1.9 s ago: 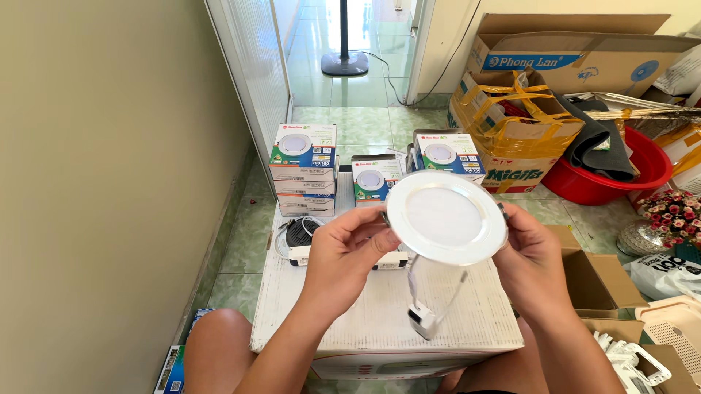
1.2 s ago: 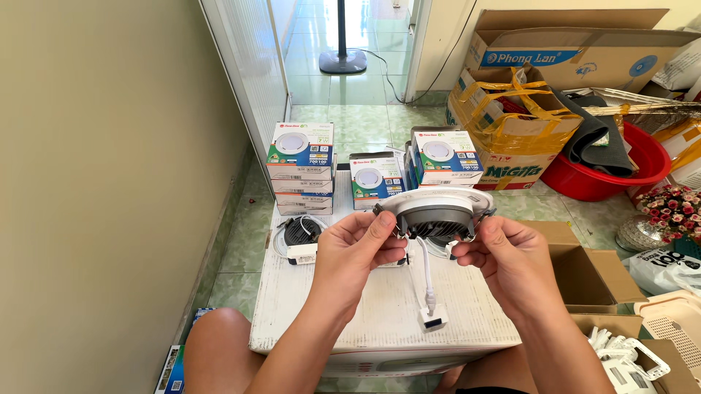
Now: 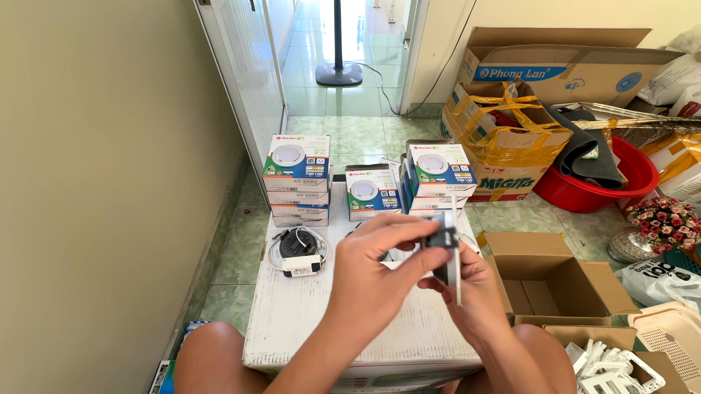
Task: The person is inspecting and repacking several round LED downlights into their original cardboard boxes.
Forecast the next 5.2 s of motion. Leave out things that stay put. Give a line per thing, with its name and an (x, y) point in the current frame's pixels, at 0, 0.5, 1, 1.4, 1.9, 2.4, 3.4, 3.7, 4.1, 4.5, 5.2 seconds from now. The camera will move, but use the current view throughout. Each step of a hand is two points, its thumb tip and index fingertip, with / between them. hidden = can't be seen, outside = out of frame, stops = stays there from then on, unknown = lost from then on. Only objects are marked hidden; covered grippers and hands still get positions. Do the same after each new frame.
round white LED downlight with attached driver: (449, 250) (458, 258) (437, 238) (425, 233) (404, 246) (412, 250) (424, 231) (424, 224) (421, 228) (426, 225) (425, 219)
left hand: (444, 253)/(439, 225) (452, 261)/(450, 239) (396, 252)/(392, 227) (385, 247)/(365, 211) (398, 263)/(376, 233) (395, 277)/(369, 239) (398, 245)/(381, 229) (400, 235)/(379, 214) (399, 243)/(376, 217) (401, 250)/(378, 210) (404, 247)/(381, 210)
right hand: (429, 263)/(430, 241) (434, 261)/(434, 244) (460, 258)/(468, 232) (469, 251)/(469, 225) (436, 259)/(434, 232) (455, 259)/(451, 236) (455, 252)/(466, 228) (454, 243)/(456, 229) (449, 243)/(453, 228) (449, 254)/(461, 217) (455, 243)/(456, 216)

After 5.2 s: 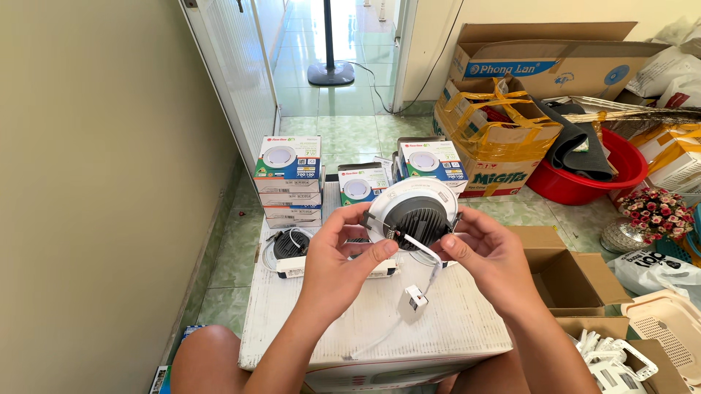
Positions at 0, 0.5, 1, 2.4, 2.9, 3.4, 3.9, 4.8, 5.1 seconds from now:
round white LED downlight with attached driver: (414, 217) (407, 226) (414, 238) (437, 227) (428, 219) (413, 217) (403, 224) (446, 206) (408, 257)
left hand: (393, 245)/(370, 209) (384, 233)/(362, 205) (378, 231)/(371, 221) (434, 270)/(413, 239) (405, 248)/(391, 226) (379, 234)/(366, 216) (379, 237)/(374, 213) (446, 333)/(439, 311) unknown
right hand: (444, 240)/(446, 213) (445, 234)/(441, 213) (447, 228)/(439, 230) (452, 234)/(430, 219) (465, 230)/(457, 204) (445, 240)/(456, 207) (427, 257)/(440, 238) (477, 236)/(488, 228) (434, 270)/(444, 261)

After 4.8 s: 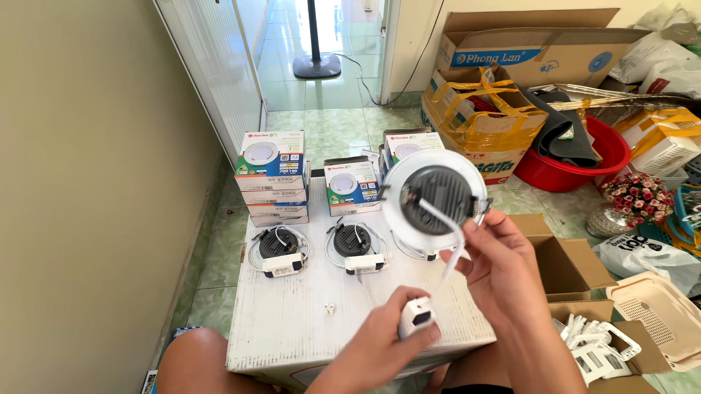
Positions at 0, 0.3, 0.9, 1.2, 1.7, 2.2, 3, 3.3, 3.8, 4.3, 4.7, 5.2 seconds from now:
round white LED downlight with attached driver: (435, 200) (399, 252) (388, 296) (386, 293) (388, 292) (390, 290) (400, 297) stops
right hand: (467, 229)/(478, 222) (426, 265)/(435, 255) (431, 319)/(415, 295) (422, 303)/(420, 289) (426, 329)/(440, 303) (438, 322)/(429, 299) (451, 315)/(422, 309) (445, 322)/(421, 315) (448, 320)/(422, 316) (440, 329)/(422, 320) (440, 325)/(415, 312) (426, 335)/(416, 324)

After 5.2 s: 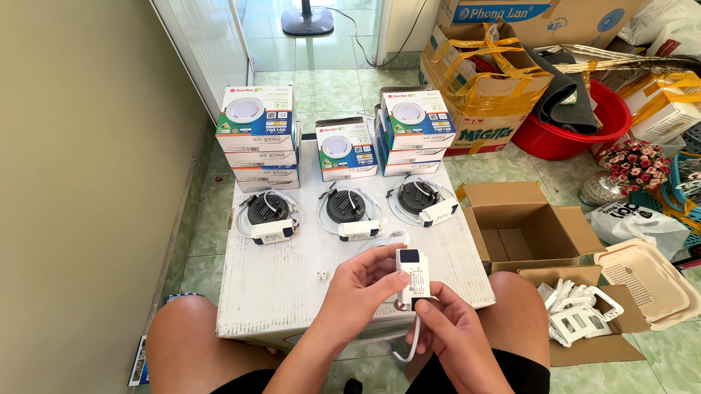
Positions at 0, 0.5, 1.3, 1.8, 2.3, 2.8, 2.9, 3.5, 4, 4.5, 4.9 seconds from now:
round white LED downlight with attached driver: (399, 263) (385, 253) (383, 256) (383, 257) (383, 258) (383, 260) (381, 261) (381, 259) (387, 268) stops
left hand: (409, 275)/(411, 249) (402, 275)/(408, 251) (400, 279)/(403, 253) (400, 282)/(408, 257) (395, 290)/(411, 266) (397, 325)/(411, 268) (412, 326)/(411, 269) (422, 309)/(422, 267) (371, 293)/(370, 273) (370, 284)/(368, 273) (346, 253)/(359, 255)
right hand: (421, 302)/(410, 291) (432, 301)/(407, 286) (411, 308)/(414, 290) (398, 314)/(415, 288) (396, 316)/(416, 284) (428, 295)/(406, 291) (432, 292)/(404, 288) (443, 286)/(409, 280) (443, 284)/(415, 281) (379, 296)/(385, 278) (390, 291)/(391, 273)

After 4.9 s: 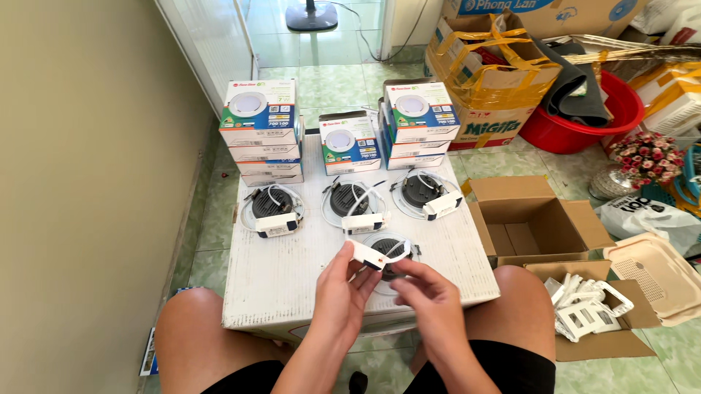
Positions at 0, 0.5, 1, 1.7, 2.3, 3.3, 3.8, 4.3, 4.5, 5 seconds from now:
round white LED downlight with attached driver: (389, 259) (390, 260) (385, 259) (389, 259) (396, 269) (405, 277) (407, 274) (403, 279) (399, 281) (403, 300)
left hand: (350, 245)/(362, 248) (347, 248)/(359, 234) (347, 256)/(347, 238) (383, 236)/(385, 224) (406, 284)/(378, 236) (395, 259)/(384, 241) (391, 263)/(379, 240) (404, 277)/(376, 238) (394, 274)/(373, 240) (404, 297)/(383, 249)
right hand: (394, 283)/(395, 265) (444, 272)/(433, 259) (405, 282)/(398, 274) (404, 288)/(409, 293) (394, 314)/(421, 256) (416, 318)/(427, 260) (416, 306)/(428, 247) (414, 311)/(427, 249) (441, 271)/(438, 243) (430, 242)/(424, 225)

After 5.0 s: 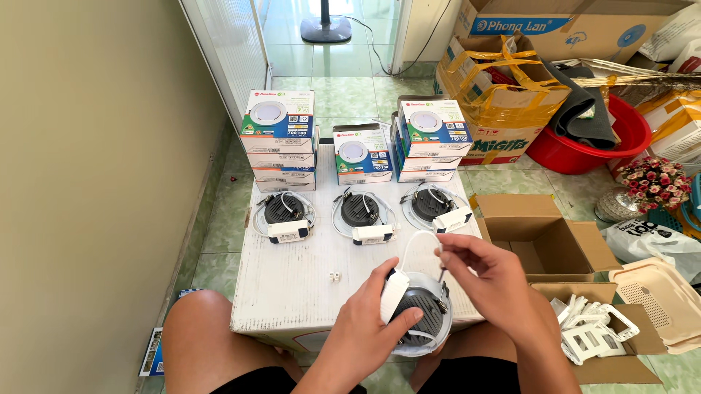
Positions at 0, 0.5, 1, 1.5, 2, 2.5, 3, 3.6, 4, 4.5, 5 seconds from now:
round white LED downlight with attached driver: (416, 313) (404, 309) (404, 304) (385, 283) (392, 271) (411, 268) (453, 265) (459, 264) (461, 264) (446, 242) (416, 237)
white and blue downlight cardboard box: (363, 154) (363, 154) (363, 154) (363, 154) (363, 154) (363, 154) (365, 148) (368, 151) (383, 130) (376, 313) (392, 330)
left hand: (418, 310)/(397, 262) (405, 302)/(381, 255) (399, 294)/(379, 251) (368, 274)/(354, 249) (379, 267)/(361, 238) (400, 263)/(392, 228) (387, 153)/(341, 140) (385, 154)/(332, 140) (376, 121)/(369, 92) (379, 286)/(388, 265) (385, 304)/(378, 262)
right hand: (444, 257)/(438, 240) (429, 272)/(425, 273) (433, 271)/(412, 268) (420, 282)/(409, 255) (411, 296)/(417, 245) (429, 293)/(435, 247) (468, 293)/(480, 256) (473, 294)/(485, 255) (475, 296)/(488, 255) (471, 274)/(465, 228) (440, 267)/(447, 214)

